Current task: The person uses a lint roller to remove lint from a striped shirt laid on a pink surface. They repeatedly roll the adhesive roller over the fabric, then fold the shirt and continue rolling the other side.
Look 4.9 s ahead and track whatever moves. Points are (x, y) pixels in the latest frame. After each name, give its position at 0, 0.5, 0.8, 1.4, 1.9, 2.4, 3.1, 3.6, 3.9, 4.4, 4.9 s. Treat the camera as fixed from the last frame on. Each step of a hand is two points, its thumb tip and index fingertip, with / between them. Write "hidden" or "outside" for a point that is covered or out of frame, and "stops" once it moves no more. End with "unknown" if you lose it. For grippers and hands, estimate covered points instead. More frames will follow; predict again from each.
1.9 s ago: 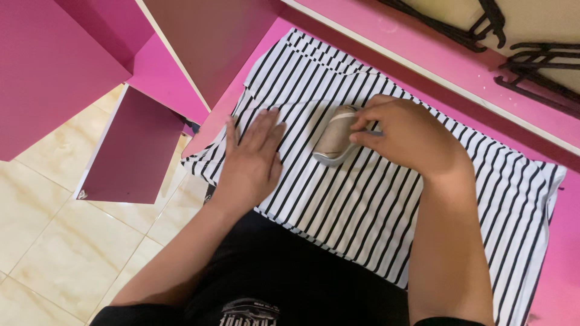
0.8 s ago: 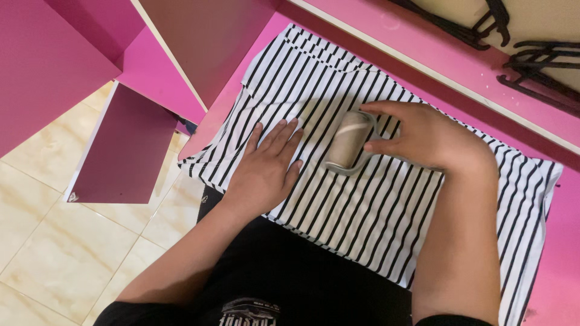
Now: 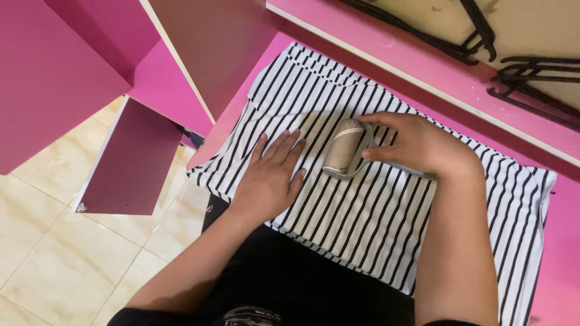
gray lint roller: (352, 149) (355, 154) (371, 163) (380, 168) (397, 174) (386, 169) (391, 176) (425, 194) (405, 183) (439, 201) (477, 221)
left hand: (301, 171)/(301, 140) (302, 173)/(299, 141) (304, 174)/(305, 145) (305, 174)/(305, 144) (336, 192)/(343, 159) (342, 194)/(347, 158) (346, 193)/(349, 157) stops
right hand: (358, 157)/(363, 119) (370, 178)/(378, 137) (411, 192)/(407, 161) (393, 195)/(388, 168) (413, 191)/(414, 166) (406, 187)/(408, 165) (402, 194)/(409, 177) (437, 206)/(447, 194) (414, 198)/(425, 186) (451, 212)/(463, 203) (498, 233)/(509, 227)

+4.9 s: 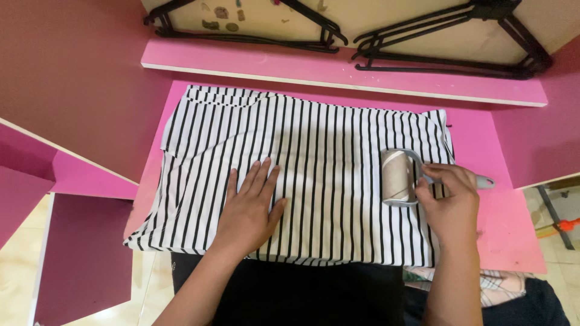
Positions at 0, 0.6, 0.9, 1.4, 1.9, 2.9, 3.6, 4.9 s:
gray lint roller: (403, 177) (438, 181) (465, 188) (483, 189) (439, 174) (439, 150) (420, 155) (175, 168)
black and white striped shirt: (301, 179) (301, 179) (301, 179) (301, 179) (315, 171) (319, 169) (299, 170) (299, 170)
left hand: (283, 201)/(275, 168) (282, 199)/(274, 166) (283, 199)/(275, 167) (281, 196)/(273, 164) (242, 142)/(228, 111) (246, 116)/(229, 87) (193, 155)/(184, 132) (156, 201)/(154, 183)
right hand: (422, 181)/(427, 171) (458, 184)/(465, 178) (484, 197)/(494, 194) (504, 203)/(514, 189) (459, 177)/(463, 160) (461, 155)/(459, 137) (436, 149)/(434, 139) (203, 175)/(188, 143)

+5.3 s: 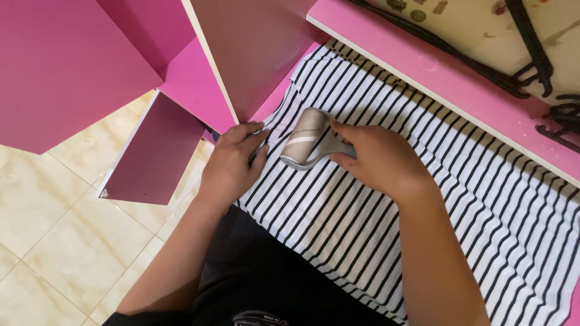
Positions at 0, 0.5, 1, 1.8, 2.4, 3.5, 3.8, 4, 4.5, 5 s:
gray lint roller: (311, 139) (311, 137) (317, 139) (334, 144) (346, 150) (363, 164) (349, 155) (365, 168) (362, 169) (380, 181)
left hand: (265, 149)/(268, 132) (263, 148)/(267, 130) (281, 154)/(299, 126) (289, 147)/(298, 126) (292, 148)/(297, 126) (293, 152)/(296, 128) (299, 155)/(298, 129) stops
right hand: (332, 160)/(332, 125) (333, 157)/(332, 124) (338, 159)/(338, 126) (352, 163)/(351, 124) (366, 169)/(368, 139) (376, 169)/(389, 148) (362, 166)/(374, 147) (378, 178)/(392, 156) (377, 181)/(390, 163) (396, 195)/(406, 170)

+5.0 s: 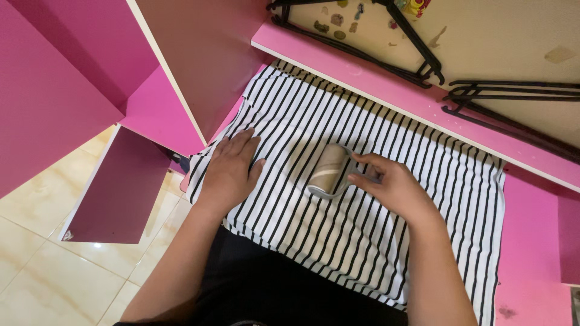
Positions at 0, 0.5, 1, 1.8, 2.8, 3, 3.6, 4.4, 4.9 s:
gray lint roller: (334, 172) (350, 184) (352, 184) (371, 191) (376, 189) (404, 204) (437, 218) (444, 223) (503, 259)
left hand: (261, 161)/(257, 139) (303, 188)/(310, 160) (315, 195)/(318, 166) (317, 195)/(320, 167) (347, 201)/(356, 175) (349, 204)/(359, 179) (355, 213)/(365, 189) stops
right hand: (349, 181)/(354, 159) (351, 191)/(365, 157) (353, 190)/(365, 159) (384, 217)/(394, 195) (390, 222)/(394, 201) (424, 226)/(428, 210) (455, 233)/(462, 223) (462, 242)/(470, 236) (532, 282)/(535, 270)

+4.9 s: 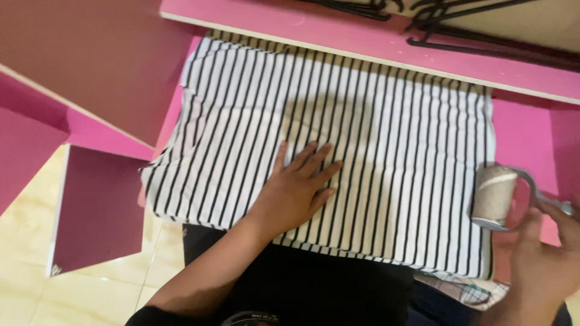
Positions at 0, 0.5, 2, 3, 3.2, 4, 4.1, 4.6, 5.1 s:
gray lint roller: (503, 198) (424, 169) (183, 155) (227, 158) (233, 158) (284, 166) (277, 162) (305, 164) (346, 168)
left hand: (332, 192)/(338, 163) (248, 177)/(249, 165) (149, 197)/(146, 181) (187, 182)/(185, 165) (188, 182)/(186, 166) (189, 179)/(185, 162) (189, 179)/(185, 161) (210, 173)/(211, 158) (294, 189)/(293, 157)
right hand: (538, 218)/(540, 204) (445, 175)/(446, 163) (216, 172)/(200, 153) (272, 174)/(247, 158) (273, 177)/(251, 160) (320, 177)/(298, 164) (310, 175)/(290, 164) (337, 180)/(321, 152) (357, 176)/(365, 145)

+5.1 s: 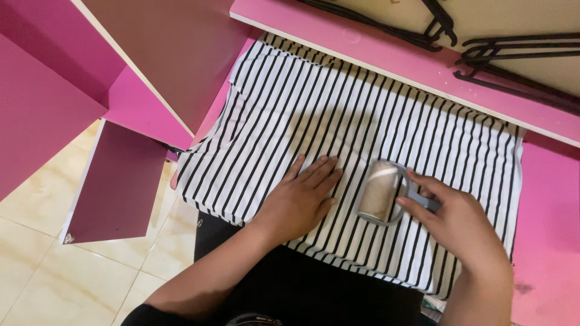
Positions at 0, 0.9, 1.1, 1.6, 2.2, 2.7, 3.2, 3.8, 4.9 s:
gray lint roller: (386, 193) (404, 204) (438, 219) (452, 228) (519, 267) (526, 273) (478, 237) (491, 193) (265, 144)
black and white striped shirt: (353, 168) (353, 168) (353, 168) (353, 168) (353, 168) (353, 168) (365, 175) (376, 170) (357, 172)
left hand: (334, 203)/(338, 172) (336, 202)/(341, 172) (335, 202)/(340, 173) (395, 250)/(406, 217) (399, 250)/(408, 218) (365, 231)/(378, 197) (278, 157)/(278, 125) (295, 122)/(293, 92) (213, 177)/(210, 161)
right hand: (398, 202)/(408, 174) (421, 213)/(431, 191) (454, 226)/(462, 204) (473, 237)/(482, 216) (541, 275)/(551, 254) (506, 241)/(510, 222) (500, 238)/(499, 221) (506, 196)/(505, 187) (287, 160)/(278, 127)

